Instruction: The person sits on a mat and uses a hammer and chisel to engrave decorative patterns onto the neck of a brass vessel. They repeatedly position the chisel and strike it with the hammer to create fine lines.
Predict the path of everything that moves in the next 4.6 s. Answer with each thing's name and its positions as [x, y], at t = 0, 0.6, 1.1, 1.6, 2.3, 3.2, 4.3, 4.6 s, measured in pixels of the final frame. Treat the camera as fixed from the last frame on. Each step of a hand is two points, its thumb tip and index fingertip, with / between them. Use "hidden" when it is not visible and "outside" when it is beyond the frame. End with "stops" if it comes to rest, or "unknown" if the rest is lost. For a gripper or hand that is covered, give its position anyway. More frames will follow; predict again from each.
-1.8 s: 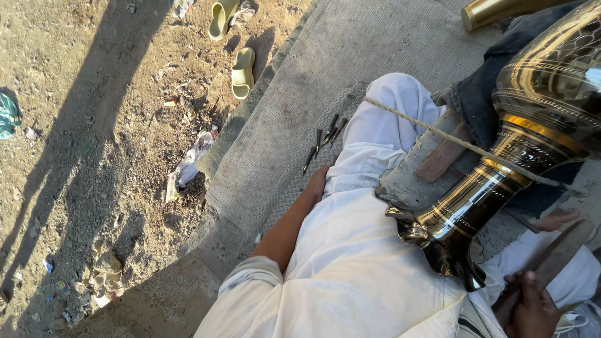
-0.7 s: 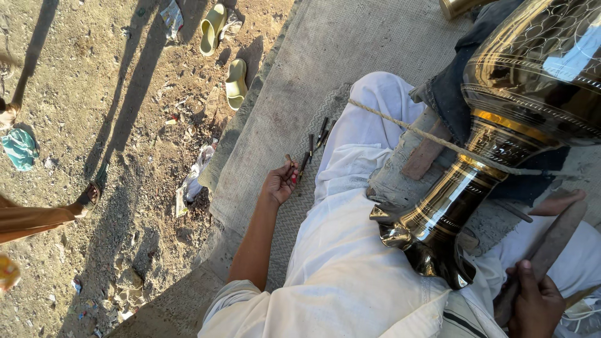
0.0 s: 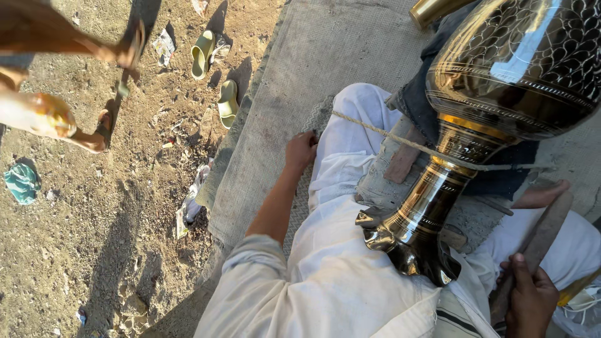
wooden mallet stick: [535, 249] [537, 261] outside outside outside [583, 247] outside [552, 220]
small metal chisel: hidden [302, 141] [423, 145] [432, 141] [427, 134] [447, 150] [504, 181] [483, 190]
left hand: [325, 137]/[319, 134] [306, 118]/[311, 119] [424, 177]/[429, 135] [436, 177]/[440, 134] [432, 172]/[434, 126] [450, 184]/[457, 142] [440, 192]/[511, 171] [437, 197]/[502, 186]
right hand: [518, 253]/[510, 259] [523, 262]/[515, 265] outside/[589, 254] [549, 255]/[550, 243] [538, 254]/[549, 244] [525, 255]/[536, 244] outside [591, 251]/outside

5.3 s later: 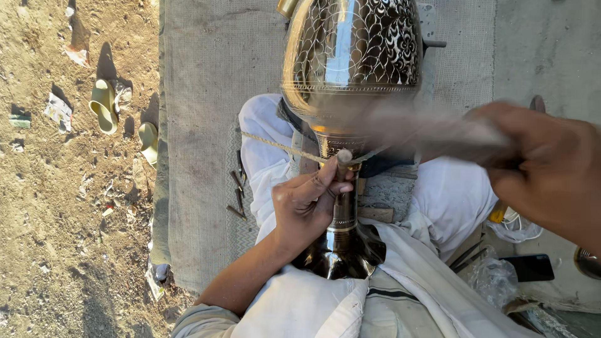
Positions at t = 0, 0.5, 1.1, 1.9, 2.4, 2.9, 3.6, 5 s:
wooden mallet stick: [418, 130] [429, 139] [418, 124] [403, 120] [443, 121] [483, 193] [545, 137] [436, 126]
small metal chisel: [343, 166] [339, 164] [343, 163] [336, 167] [359, 168] [389, 192] [369, 180] [358, 172]
left hand: [337, 182]/[340, 155] [332, 179]/[340, 154] [335, 181]/[341, 154] [344, 184]/[339, 151] [341, 182]/[359, 154] [333, 203]/[382, 184] [331, 196]/[368, 171] [348, 193]/[357, 163]
right hand: [498, 163]/[469, 130] [525, 161]/[493, 121] [491, 152]/[463, 123] [518, 151]/[471, 111] [477, 162]/[465, 130] [471, 203]/[486, 192] [467, 185]/[480, 171] [469, 160]/[454, 134]

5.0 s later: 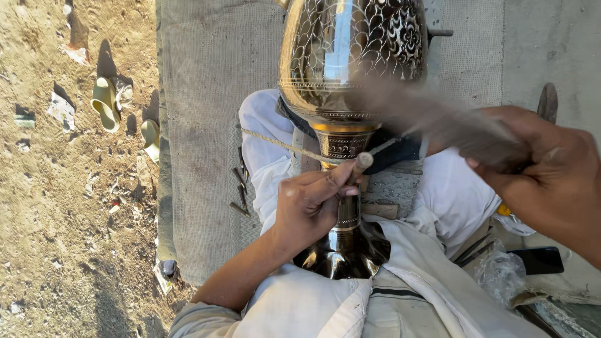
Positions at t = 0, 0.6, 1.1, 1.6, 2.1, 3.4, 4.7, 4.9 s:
wooden mallet stick: [439, 120] [534, 172] [532, 286] [498, 195] [421, 142] [431, 201] [403, 114] [413, 76]
small metal chisel: [358, 169] [386, 191] [394, 225] [326, 138] [349, 171] [397, 192] [337, 180] [334, 181]
left hand: [348, 191]/[356, 160] [337, 206]/[370, 197] [339, 214]/[374, 218] [334, 167]/[339, 153] [349, 182]/[355, 158] [351, 201]/[396, 186] [343, 192]/[338, 167] [335, 190]/[332, 165]
right hand: [473, 156]/[458, 128] [476, 202]/[485, 193] [461, 227]/[490, 229] [438, 213]/[446, 215] [454, 165]/[473, 143] [431, 214]/[447, 205] [497, 151]/[463, 127] [490, 151]/[469, 115]

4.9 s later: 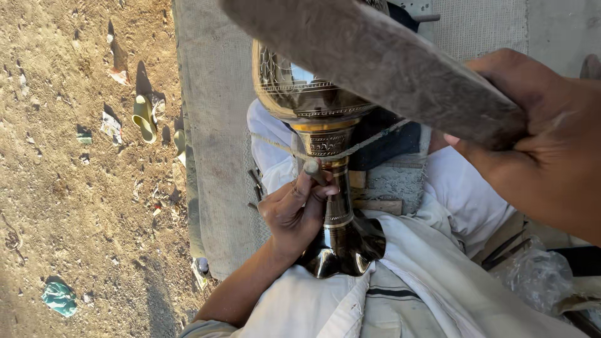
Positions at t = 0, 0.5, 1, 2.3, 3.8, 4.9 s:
wooden mallet stick: [376, 64] [357, 127] [390, 130] [429, 216] [384, 152] [396, 150]
small metal chisel: [317, 175] [314, 176] [319, 174] [388, 205] [323, 180] [323, 183]
left hand: [322, 183]/[311, 159] [323, 182]/[309, 159] [327, 185]/[314, 162] [350, 211]/[382, 198] [331, 188]/[324, 169] [331, 195]/[321, 175]
right hand: [464, 133]/[438, 98] [470, 145]/[433, 110] [503, 148]/[463, 94] [436, 224]/[444, 213] [482, 158]/[443, 120] [501, 168]/[453, 135]

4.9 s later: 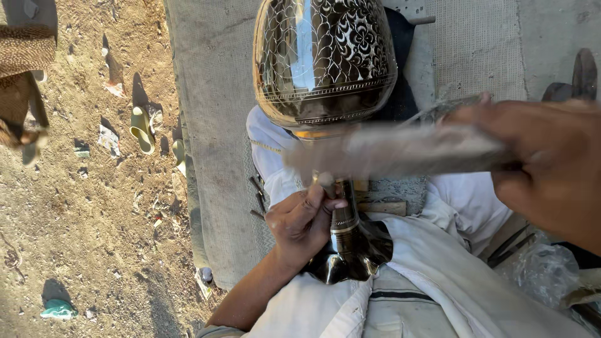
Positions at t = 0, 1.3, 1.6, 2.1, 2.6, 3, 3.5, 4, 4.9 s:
wooden mallet stick: [399, 150] [523, 237] [437, 233] [440, 163] [421, 154] [508, 66] [383, 160] [363, 172] [328, 239]
engraved brass vase: [329, 131] [329, 131] [329, 131] [329, 131] [329, 131] [329, 131] [329, 131] [329, 131] [325, 117]
small metal chisel: [329, 186] [390, 214] [387, 227] [351, 183] [354, 179] [352, 182] [328, 193] [308, 186] [285, 177]
left hand: [337, 198]/[327, 178] [344, 221]/[385, 206] [339, 227]/[385, 221] [331, 198]/[348, 174] [336, 201]/[348, 167] [326, 200]/[348, 174] [329, 201]/[323, 176] [322, 203]/[325, 201] [299, 197]/[289, 166]
right hand: [503, 163]/[455, 133] [455, 225]/[473, 220] [448, 232]/[449, 217] [484, 176]/[486, 160] [485, 172]/[463, 141] [454, 158]/[466, 125] [473, 158]/[430, 138] [462, 152]/[414, 116] [389, 269]/[376, 224]

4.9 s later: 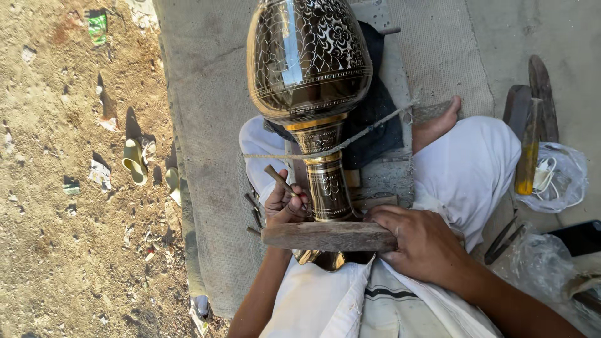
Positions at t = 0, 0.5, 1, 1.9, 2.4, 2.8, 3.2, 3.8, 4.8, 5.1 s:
wooden mallet stick: [329, 236] [346, 238] [358, 236] [389, 99] [403, 124] [407, 136] [412, 42] [385, 119] [367, 83] [342, 114]
small metal chisel: [282, 182] [263, 182] [276, 191] [323, 155] [353, 151] [347, 157] [332, 155] [322, 163] [309, 158] [307, 167]
left hand: [297, 200]/[285, 172] [282, 199]/[267, 171] [296, 214]/[283, 182] [333, 170]/[323, 141] [333, 179]/[346, 140] [332, 182]/[345, 152] [324, 177]/[328, 144] [334, 178]/[315, 152] [324, 171]/[308, 147] [318, 175]/[295, 157]
right hand: [390, 259]/[373, 216] [394, 245]/[367, 209] [387, 235]/[370, 212] [459, 106]/[445, 81] [471, 125]/[449, 100] [472, 143]/[452, 120] [431, 112]/[423, 86] [476, 111]/[428, 90] [435, 92]/[398, 80] [427, 89]/[385, 68]

